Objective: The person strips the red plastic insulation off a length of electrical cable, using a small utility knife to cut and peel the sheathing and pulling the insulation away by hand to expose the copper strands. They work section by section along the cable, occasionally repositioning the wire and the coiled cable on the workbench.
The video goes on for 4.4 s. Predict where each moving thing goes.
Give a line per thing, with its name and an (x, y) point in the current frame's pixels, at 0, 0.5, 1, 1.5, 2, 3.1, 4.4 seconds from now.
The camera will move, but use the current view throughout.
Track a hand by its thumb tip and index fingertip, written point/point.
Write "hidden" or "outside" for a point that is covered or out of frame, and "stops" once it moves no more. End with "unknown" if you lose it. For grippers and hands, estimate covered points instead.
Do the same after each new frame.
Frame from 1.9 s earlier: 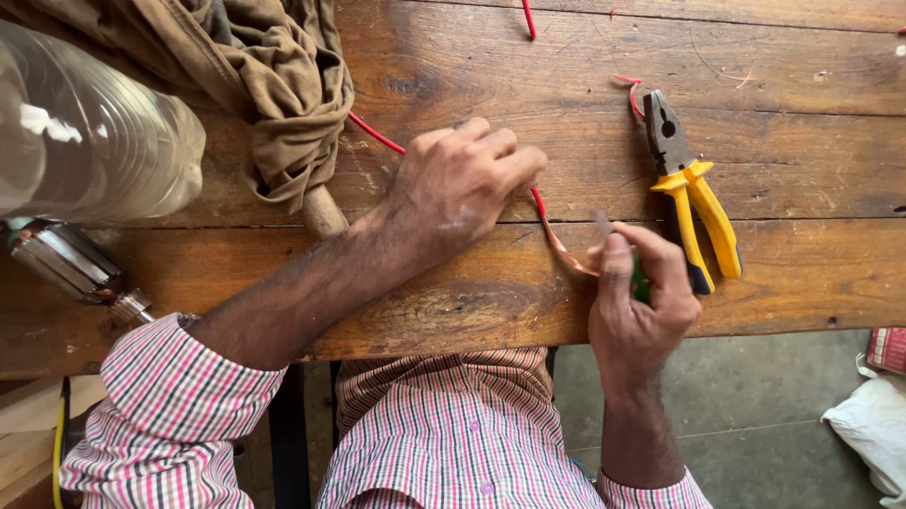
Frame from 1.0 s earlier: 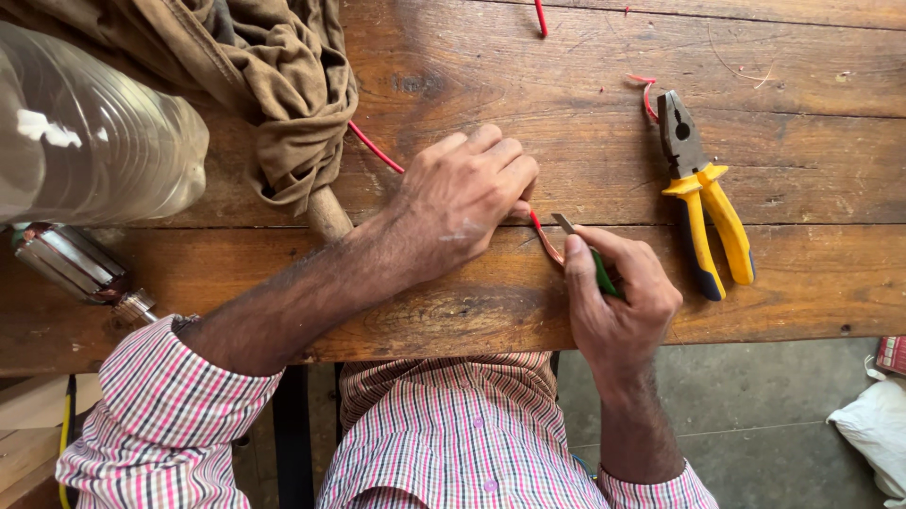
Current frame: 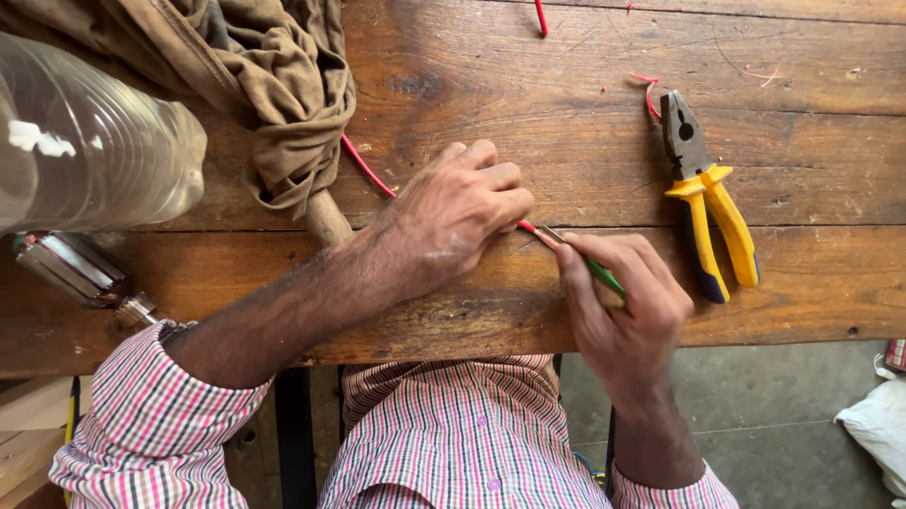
red electrical cable with stripped copper end: (527, 226) (528, 225) (530, 224) (534, 224) (533, 224) (517, 161) (556, 54)
small green-handled utility knife: (590, 264) (577, 266) (561, 255) (557, 257) (559, 260) (652, 208) (610, 214)
left hand: (513, 226)/(504, 220) (510, 217)/(495, 222) (518, 210)/(508, 214) (509, 203)/(508, 213) (508, 206)/(502, 212) (506, 167)/(506, 160) (543, 87)/(548, 82)
right hand: (566, 249)/(575, 236) (557, 247)/(565, 235) (558, 255)/(556, 227) (564, 248)/(555, 226) (564, 254)/(553, 231) (632, 175)/(656, 146) (567, 65)/(548, 43)

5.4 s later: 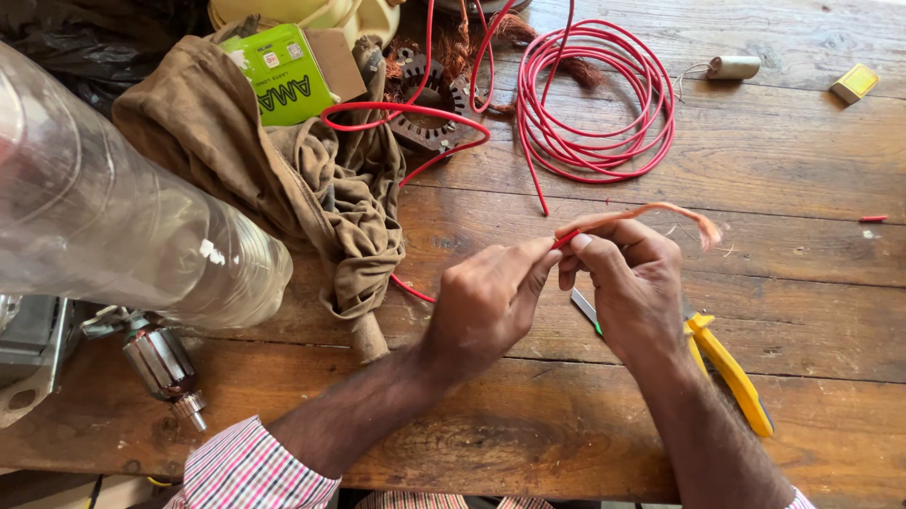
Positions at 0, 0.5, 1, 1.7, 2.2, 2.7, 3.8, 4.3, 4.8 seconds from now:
left hand: (555, 259)/(550, 237) (547, 248)/(558, 276) (560, 253)/(563, 261) (544, 251)/(546, 284) (541, 241)/(550, 271) (548, 251)/(552, 272) (540, 244)/(554, 259) (552, 253)/(563, 248) (553, 259)/(559, 245)
right hand: (581, 237)/(565, 232) (588, 244)/(571, 236) (598, 230)/(582, 222) (572, 245)/(556, 239) (569, 244)/(552, 232) (570, 250)/(553, 242) (569, 238)/(554, 223) (579, 235)/(564, 226) (592, 244)/(580, 235)

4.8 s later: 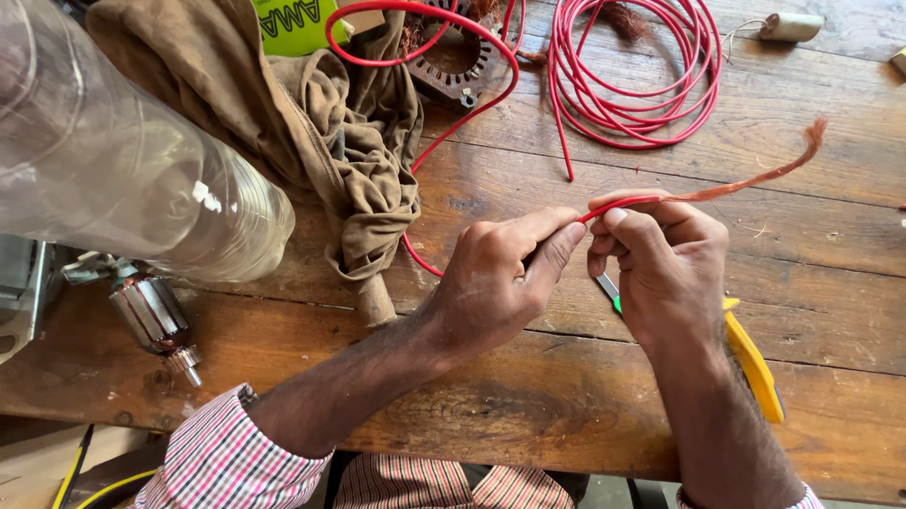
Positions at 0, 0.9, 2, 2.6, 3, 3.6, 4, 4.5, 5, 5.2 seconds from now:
red electrical cable with stripped copper end: (592, 215) (599, 218) (553, 204) (556, 237) (584, 289) (541, 286) (578, 285) (566, 233) (557, 195) (558, 194)
small green-handled utility knife: (614, 298) (614, 298) (623, 311) (645, 336) (651, 305) (612, 294) (626, 280) (604, 211) (635, 214) (639, 217)
left hand: (578, 228)/(584, 214) (572, 225)/(589, 247) (523, 220)/(514, 218) (516, 221)/(524, 224) (565, 266)/(565, 273) (497, 224)/(499, 223) (534, 255)/(551, 263) (496, 214)/(534, 236) (507, 182)/(514, 182) (502, 183)/(515, 186)
right hand: (617, 214)/(604, 204) (631, 224)/(610, 208) (628, 321)/(644, 306) (651, 344)/(666, 334) (693, 313)/(676, 299) (612, 309)/(615, 292) (625, 298)/(620, 269) (597, 222)/(600, 218) (607, 222)/(615, 215) (614, 220)/(614, 208)

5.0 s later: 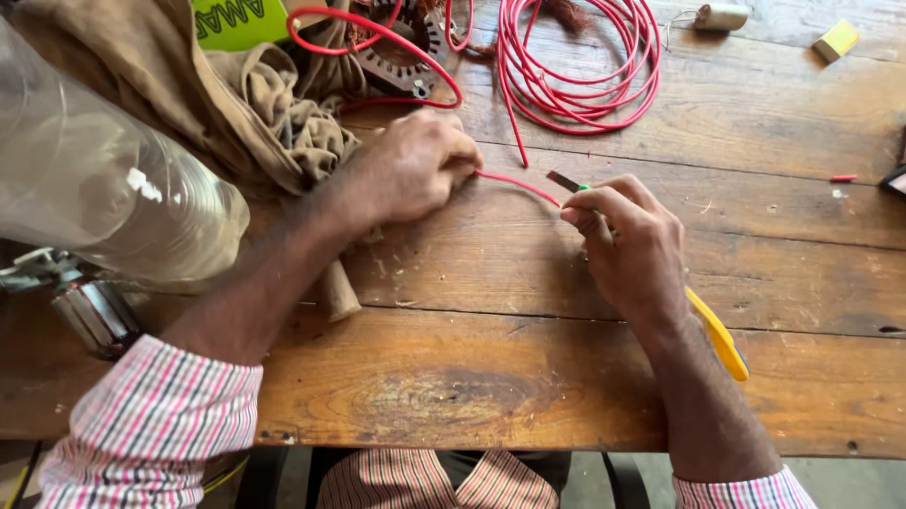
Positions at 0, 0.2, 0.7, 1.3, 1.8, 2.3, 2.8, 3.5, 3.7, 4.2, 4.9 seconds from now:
red electrical cable with stripped copper end: (517, 184) (518, 183) (535, 223) (528, 218) (514, 211) (521, 217) (513, 208) (527, 229) stops
small green-handled utility knife: (580, 188) (588, 193) (598, 180) (586, 192) (573, 177) (567, 203) (552, 205) (573, 237) (571, 243) (567, 240) (564, 247)
left hand: (468, 174)/(476, 175) (463, 176)/(476, 178) (499, 211)/(498, 217) (495, 206)/(490, 213) (471, 200)/(464, 209) (495, 210)/(480, 198) (495, 200)/(461, 193) (508, 215)/(491, 210) (510, 214)/(490, 212) (511, 213)/(491, 210) (509, 210)/(494, 206)
right hand: (565, 207)/(571, 200) (571, 204)/(570, 193) (591, 192)/(595, 167) (580, 201)/(584, 186) (574, 189)/(574, 174) (556, 208)/(561, 189) (546, 209)/(552, 191) (549, 226)/(556, 213) (547, 229)/(554, 222) (545, 232)/(544, 214) (539, 233)/(536, 212)

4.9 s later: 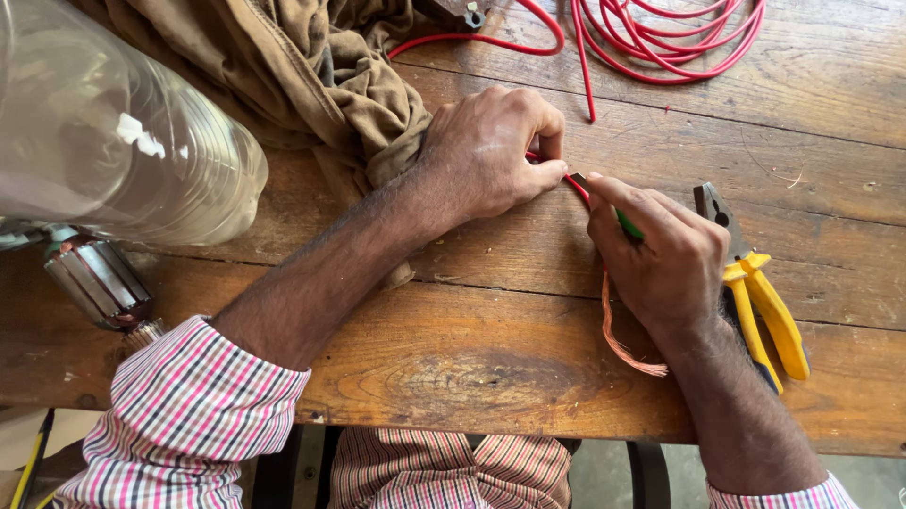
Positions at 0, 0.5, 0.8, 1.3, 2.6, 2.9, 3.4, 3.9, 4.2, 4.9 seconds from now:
small green-handled utility knife: (621, 218) (623, 222) (627, 220) (611, 206) (588, 190) (590, 194) (592, 197) (594, 204) (593, 207) (591, 214)
right hand: (593, 199)/(594, 176) (594, 201)/(593, 175) (591, 199)/(593, 176) (597, 209)/(593, 180) (596, 221)/(592, 185) (601, 229)/(597, 193) (605, 236)/(599, 194) (607, 247)/(603, 200) (607, 258)/(603, 205) (601, 254)/(603, 219)

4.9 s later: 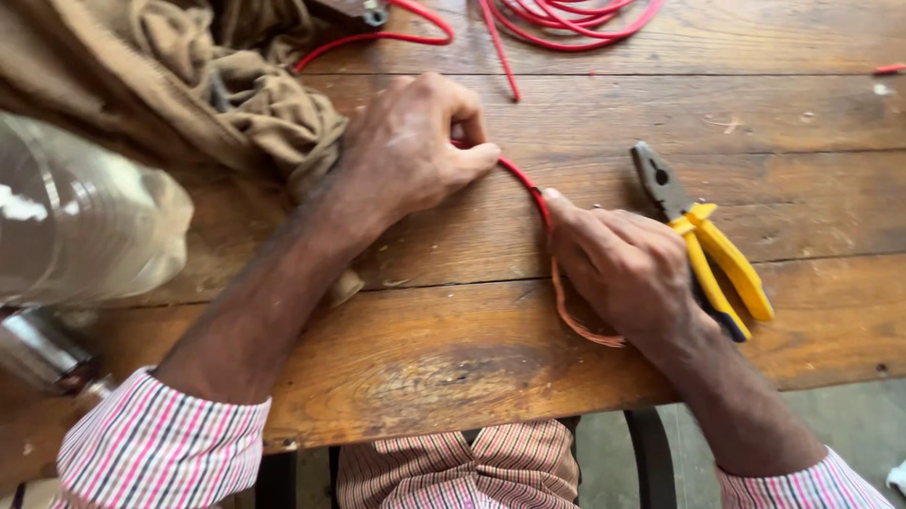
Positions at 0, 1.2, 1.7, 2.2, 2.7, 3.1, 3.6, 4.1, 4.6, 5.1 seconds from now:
red electrical cable with stripped copper end: (518, 174) (529, 174) (529, 174) (530, 175) (525, 183) (534, 134) (502, 60) (569, 117) (558, 141) (565, 154)
small green-handled utility knife: (539, 192) (552, 196) (554, 198) (621, 233) (608, 221) (604, 214) stops
left hand: (492, 151)/(475, 144) (494, 150)/(483, 149) (496, 150)/(483, 148) (492, 146)/(479, 148) (504, 156)/(477, 142) (494, 119)/(488, 105) (450, 27)/(441, 16) (547, 143)/(553, 87) (563, 156)/(547, 153) (563, 159)/(555, 164)
right hand: (557, 230)/(550, 196) (569, 228)/(562, 195) (571, 229)/(564, 198) (596, 218)/(603, 194) (596, 216)/(593, 193) (565, 205)/(570, 164) (551, 172)/(531, 118) (586, 148)/(579, 103) (602, 143)/(619, 109) (568, 153)/(592, 147)

